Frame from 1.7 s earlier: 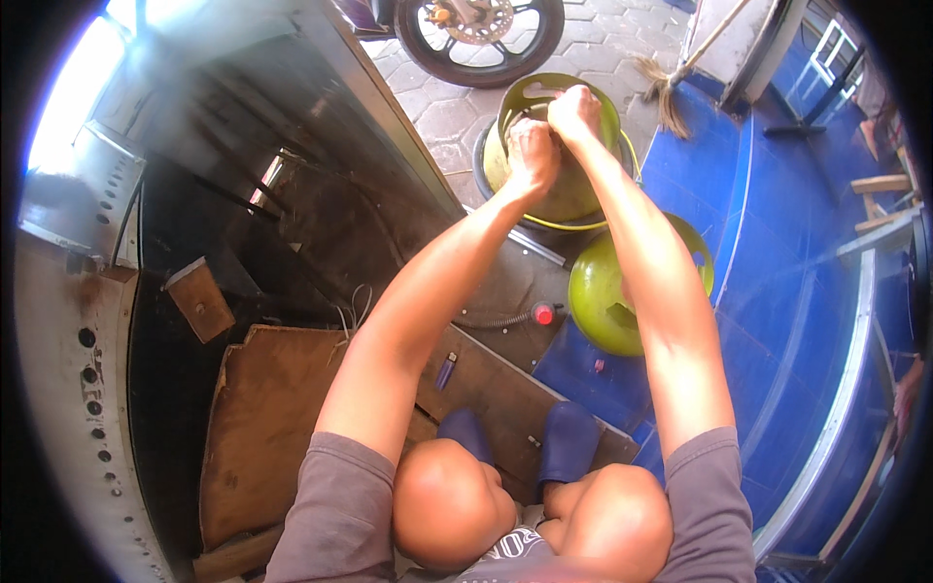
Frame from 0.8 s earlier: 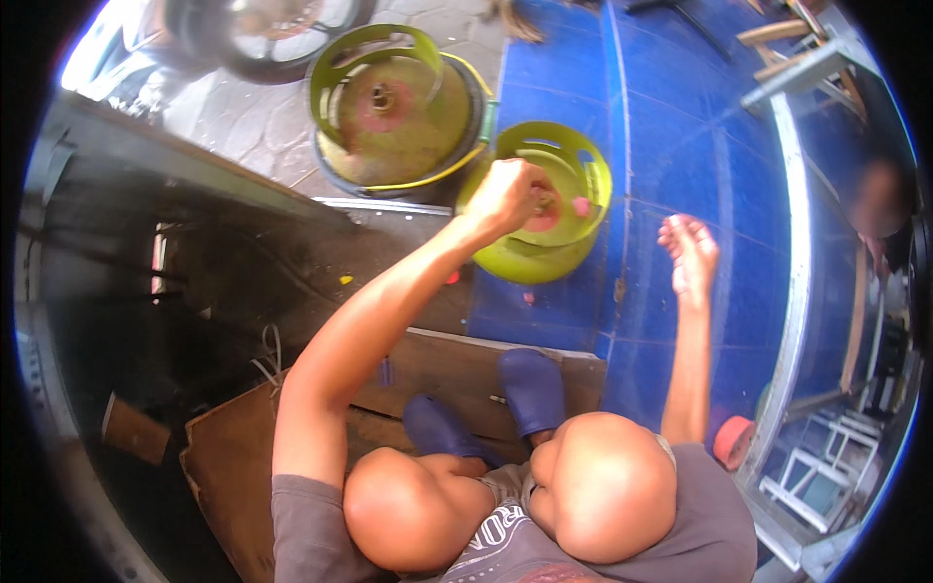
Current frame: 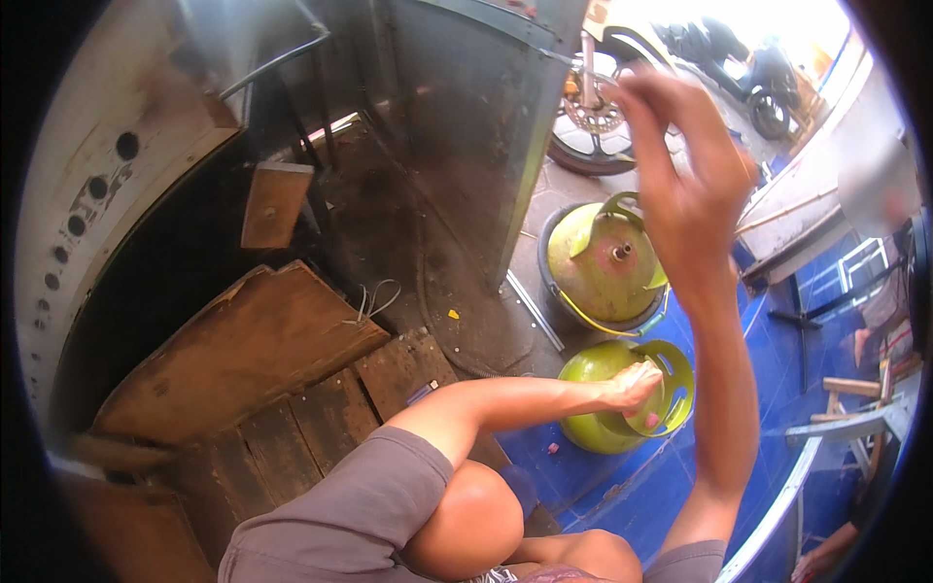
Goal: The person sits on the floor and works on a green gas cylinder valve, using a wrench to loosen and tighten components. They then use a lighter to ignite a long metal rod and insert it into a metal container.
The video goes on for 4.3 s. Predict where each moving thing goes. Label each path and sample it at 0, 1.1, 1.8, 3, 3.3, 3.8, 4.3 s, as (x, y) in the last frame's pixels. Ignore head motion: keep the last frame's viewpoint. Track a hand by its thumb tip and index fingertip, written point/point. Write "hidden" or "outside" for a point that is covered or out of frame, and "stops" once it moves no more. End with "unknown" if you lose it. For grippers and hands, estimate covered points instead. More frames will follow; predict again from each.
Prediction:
gas regulator with red knob and hose: (530, 384) (530, 384) (530, 384) (530, 384) (531, 385) (639, 362) (661, 379)
left hand: (640, 400)/(640, 391) (643, 402)/(641, 396) (643, 394)/(636, 388) (509, 394)/(514, 368) (511, 389)/(515, 372) (609, 373)/(619, 352) (646, 400)/(653, 373)
right hand: (635, 106)/(637, 96) (619, 50)/(617, 26) (680, 390)/(678, 384) (645, 395)/(649, 394) (645, 395)/(646, 396) (648, 391)/(650, 373) (664, 401)/(664, 392)

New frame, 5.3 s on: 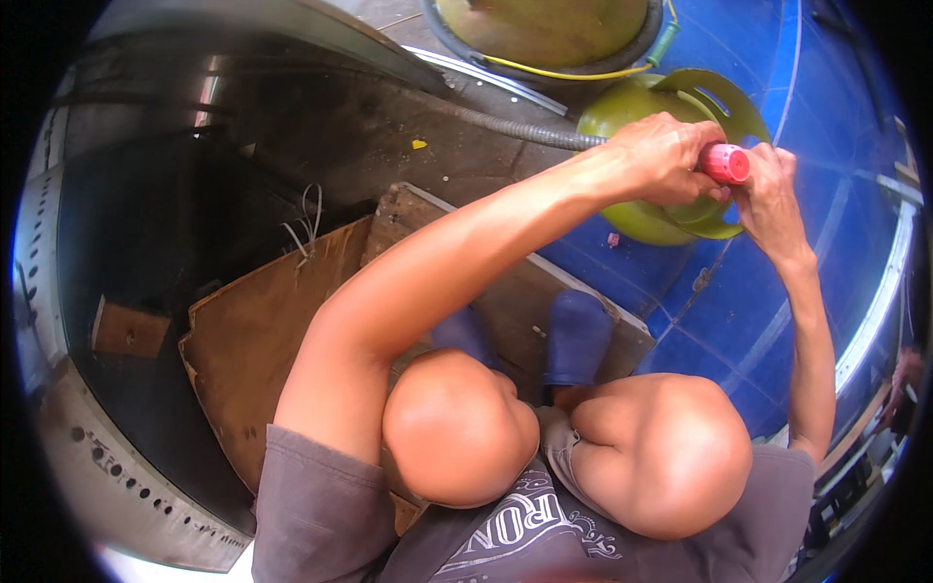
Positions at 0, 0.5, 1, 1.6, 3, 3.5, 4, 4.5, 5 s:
gas regulator with red knob and hose: (723, 163) (719, 160) (714, 160) (746, 129) stops
long metal rod: (488, 79) (488, 79) (488, 79) (478, 74) (561, 174) (574, 268) (527, 239) (509, 237) (512, 234)
purple lighter: (432, 265) (432, 265) (432, 265) hidden (432, 253) (384, 231) (328, 228) stops
left hand: (719, 201)/(714, 149) (704, 193)/(694, 125) (568, 193)/(561, 184) (550, 103)/(537, 123) (445, 254)/(424, 242) (402, 220)/(399, 213) (329, 187)/(368, 211) (332, 194)/(370, 205) (331, 198)/(371, 207)
right hand: (732, 182)/(729, 165) (760, 160)/(773, 134) (734, 67)/(762, 39) (769, 114)/(755, 126) (630, 279)/(639, 278) (649, 403)/(654, 415) (694, 338)/(699, 357) (696, 328)/(704, 348) (694, 323)/(702, 344)

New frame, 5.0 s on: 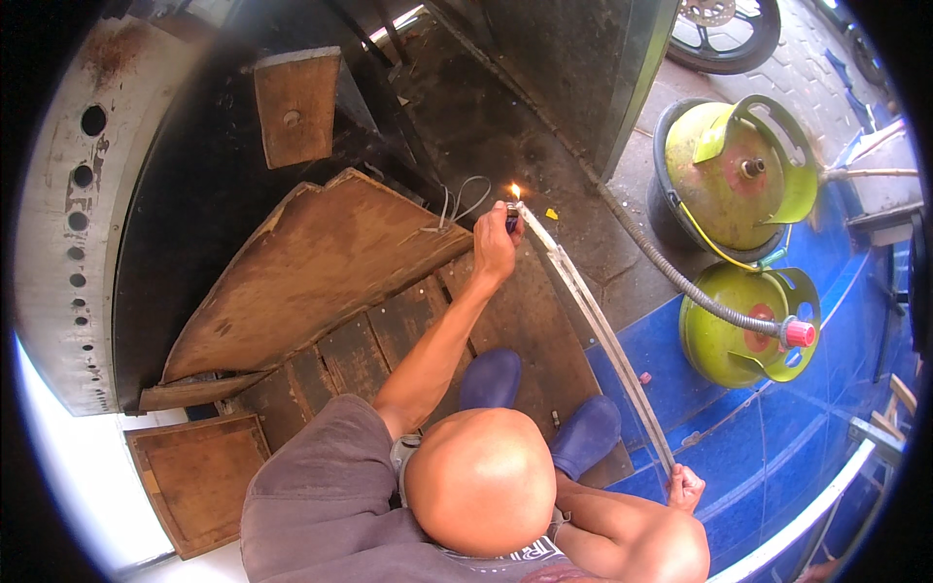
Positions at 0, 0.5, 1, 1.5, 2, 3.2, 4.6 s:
long metal rod: (604, 328) (603, 327) (601, 303) (558, 233) (522, 181) (447, 89) (365, 107)
purple lighter: (512, 219) (511, 218) (522, 255) (524, 315) hidden (519, 318) (519, 318)
left hand: (496, 200)/(515, 233) (495, 200)/(516, 232) (522, 262)/(515, 265) (521, 317)/(515, 306) (589, 271)/(591, 264) (501, 99)/(507, 95) (405, 119)/(387, 125)
right hand: (678, 465)/(672, 486) (675, 461)/(666, 480) (677, 442)/(661, 460) (659, 374)/(634, 389) (597, 294)/(595, 290) (774, 290)/(783, 277) (789, 320)/(808, 324)

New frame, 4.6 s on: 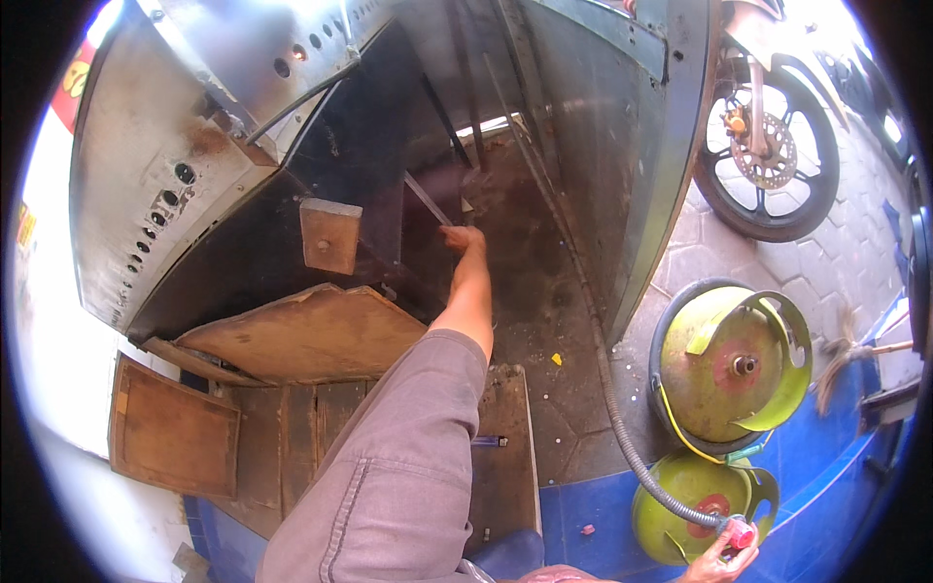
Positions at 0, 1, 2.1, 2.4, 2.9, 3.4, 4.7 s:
left hand: (461, 228)/(444, 227) (454, 228)/(437, 225) (449, 224)/(430, 219) (446, 222)/(430, 219) (447, 222)/(429, 219) (449, 223)/(434, 220) (451, 211)/(445, 210)

